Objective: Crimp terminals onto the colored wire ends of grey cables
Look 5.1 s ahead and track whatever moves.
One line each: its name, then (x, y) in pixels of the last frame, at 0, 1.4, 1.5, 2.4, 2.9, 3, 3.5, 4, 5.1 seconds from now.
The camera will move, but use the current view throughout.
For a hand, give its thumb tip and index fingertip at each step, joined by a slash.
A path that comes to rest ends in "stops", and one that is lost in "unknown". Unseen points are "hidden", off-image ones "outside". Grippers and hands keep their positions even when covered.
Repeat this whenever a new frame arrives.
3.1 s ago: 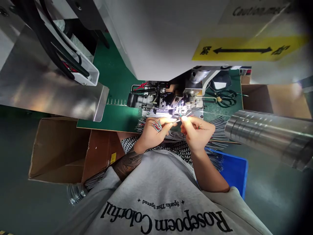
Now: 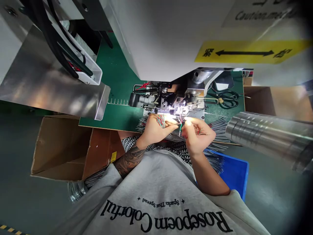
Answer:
bunch of grey cables with colored wire ends: (161, 122) (162, 122) (161, 122) (156, 124) (154, 127) (153, 127) (157, 129) (158, 128) (161, 126)
right hand: (186, 121)/(182, 125) (176, 117)/(174, 117) (176, 119)/(174, 119) (185, 123)/(191, 111) (185, 128)/(188, 120) (184, 123)/(180, 121) (173, 118)/(175, 124) (173, 122)/(176, 128) (178, 114)/(184, 130)

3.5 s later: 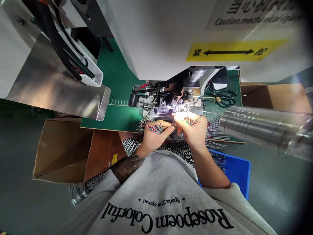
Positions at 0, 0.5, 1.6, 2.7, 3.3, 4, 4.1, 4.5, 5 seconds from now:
bunch of grey cables with colored wire ends: (157, 128) (158, 128) (160, 126) (162, 123) stops
left hand: (176, 126)/(173, 129) (171, 126)/(167, 132) (175, 123)/(173, 128) (177, 124)/(173, 128) (176, 121)/(169, 128) (179, 122)/(172, 128) (180, 122)/(172, 128) (179, 122)/(171, 127) (182, 124)/(172, 129)
right hand: (171, 117)/(174, 123) (172, 121)/(175, 127) (176, 113)/(183, 128) (180, 115)/(182, 130) (176, 109)/(182, 126) (180, 116)/(181, 130) (177, 114)/(181, 128) (180, 116)/(179, 126) (176, 114)/(182, 127)

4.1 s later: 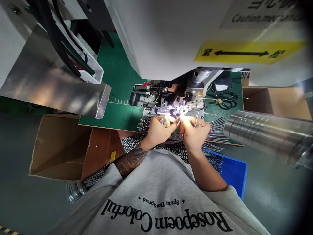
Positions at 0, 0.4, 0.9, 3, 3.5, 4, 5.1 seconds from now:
bunch of grey cables with colored wire ends: (164, 121) (162, 122) (163, 123) (160, 121) (158, 121) stops
left hand: (181, 122)/(173, 128) (179, 122)/(172, 128) (183, 125)/(172, 129) (179, 119)/(176, 123) (174, 115)/(173, 120) (171, 113)/(169, 117) (172, 117)/(169, 115)
right hand: (179, 115)/(181, 129) (181, 117)/(180, 127) (177, 114)/(183, 128) (177, 119)/(184, 134) (177, 119)/(180, 132) (177, 113)/(185, 127) (172, 124)/(181, 131)

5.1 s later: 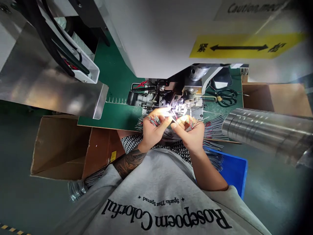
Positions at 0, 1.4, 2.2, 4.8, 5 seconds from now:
bunch of grey cables with colored wire ends: (155, 121) (155, 124) (159, 126) (162, 119) (163, 119)
left hand: (171, 116)/(168, 114) (173, 126)/(170, 127) (176, 125)/(174, 131) (178, 121)/(172, 126) (180, 123)/(173, 127)
right hand: (171, 123)/(180, 130) (175, 116)/(178, 122) (171, 121)/(175, 126) (180, 113)/(183, 130) (179, 112)/(182, 128)

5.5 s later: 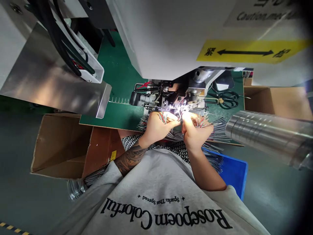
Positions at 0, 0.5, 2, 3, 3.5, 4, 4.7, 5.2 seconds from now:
bunch of grey cables with colored wire ends: (164, 118) (166, 118) (164, 122) (161, 131) (159, 127) (153, 128) (155, 132) (156, 135)
black scissors with yellow band: (224, 101) (224, 101) (224, 101) (224, 101) (224, 101) (224, 101) (224, 101) (220, 127)
left hand: (183, 121)/(174, 124) (188, 120)/(170, 127) (179, 121)/(176, 117) (181, 134)/(178, 127) (180, 133)/(173, 125) (173, 129)/(168, 129) (174, 128)/(168, 128) (176, 130)/(172, 132)
right hand: (183, 113)/(184, 126) (181, 115)/(182, 125) (180, 114)/(179, 120) unknown

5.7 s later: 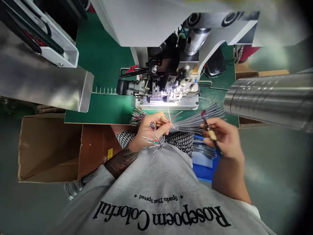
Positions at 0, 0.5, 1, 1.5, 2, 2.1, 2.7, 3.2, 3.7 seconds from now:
bunch of grey cables with colored wire ends: (153, 131) (155, 135) (156, 136) (157, 137) (156, 136) (156, 136) (157, 137) (155, 136) (154, 135)
black scissors with yellow band: (212, 135) (196, 138) (196, 139) (195, 138) (195, 140) (196, 139) (196, 139) (198, 136) (194, 139)
left hand: (176, 125)/(169, 127) (176, 131)/(168, 133) (175, 132)/(169, 137) (174, 133)/(168, 136) (174, 132)/(169, 135) (174, 133)/(169, 136) (176, 135)/(171, 137) (174, 134)/(169, 136) (174, 133)/(168, 135)
right hand: (199, 138)/(202, 126) (181, 138)/(183, 132) (181, 137)/(182, 131) (179, 139)/(183, 132) (180, 138)/(181, 135) (181, 137)/(182, 135) (182, 137)/(183, 137) (187, 134)/(187, 135) (181, 138)/(180, 137)

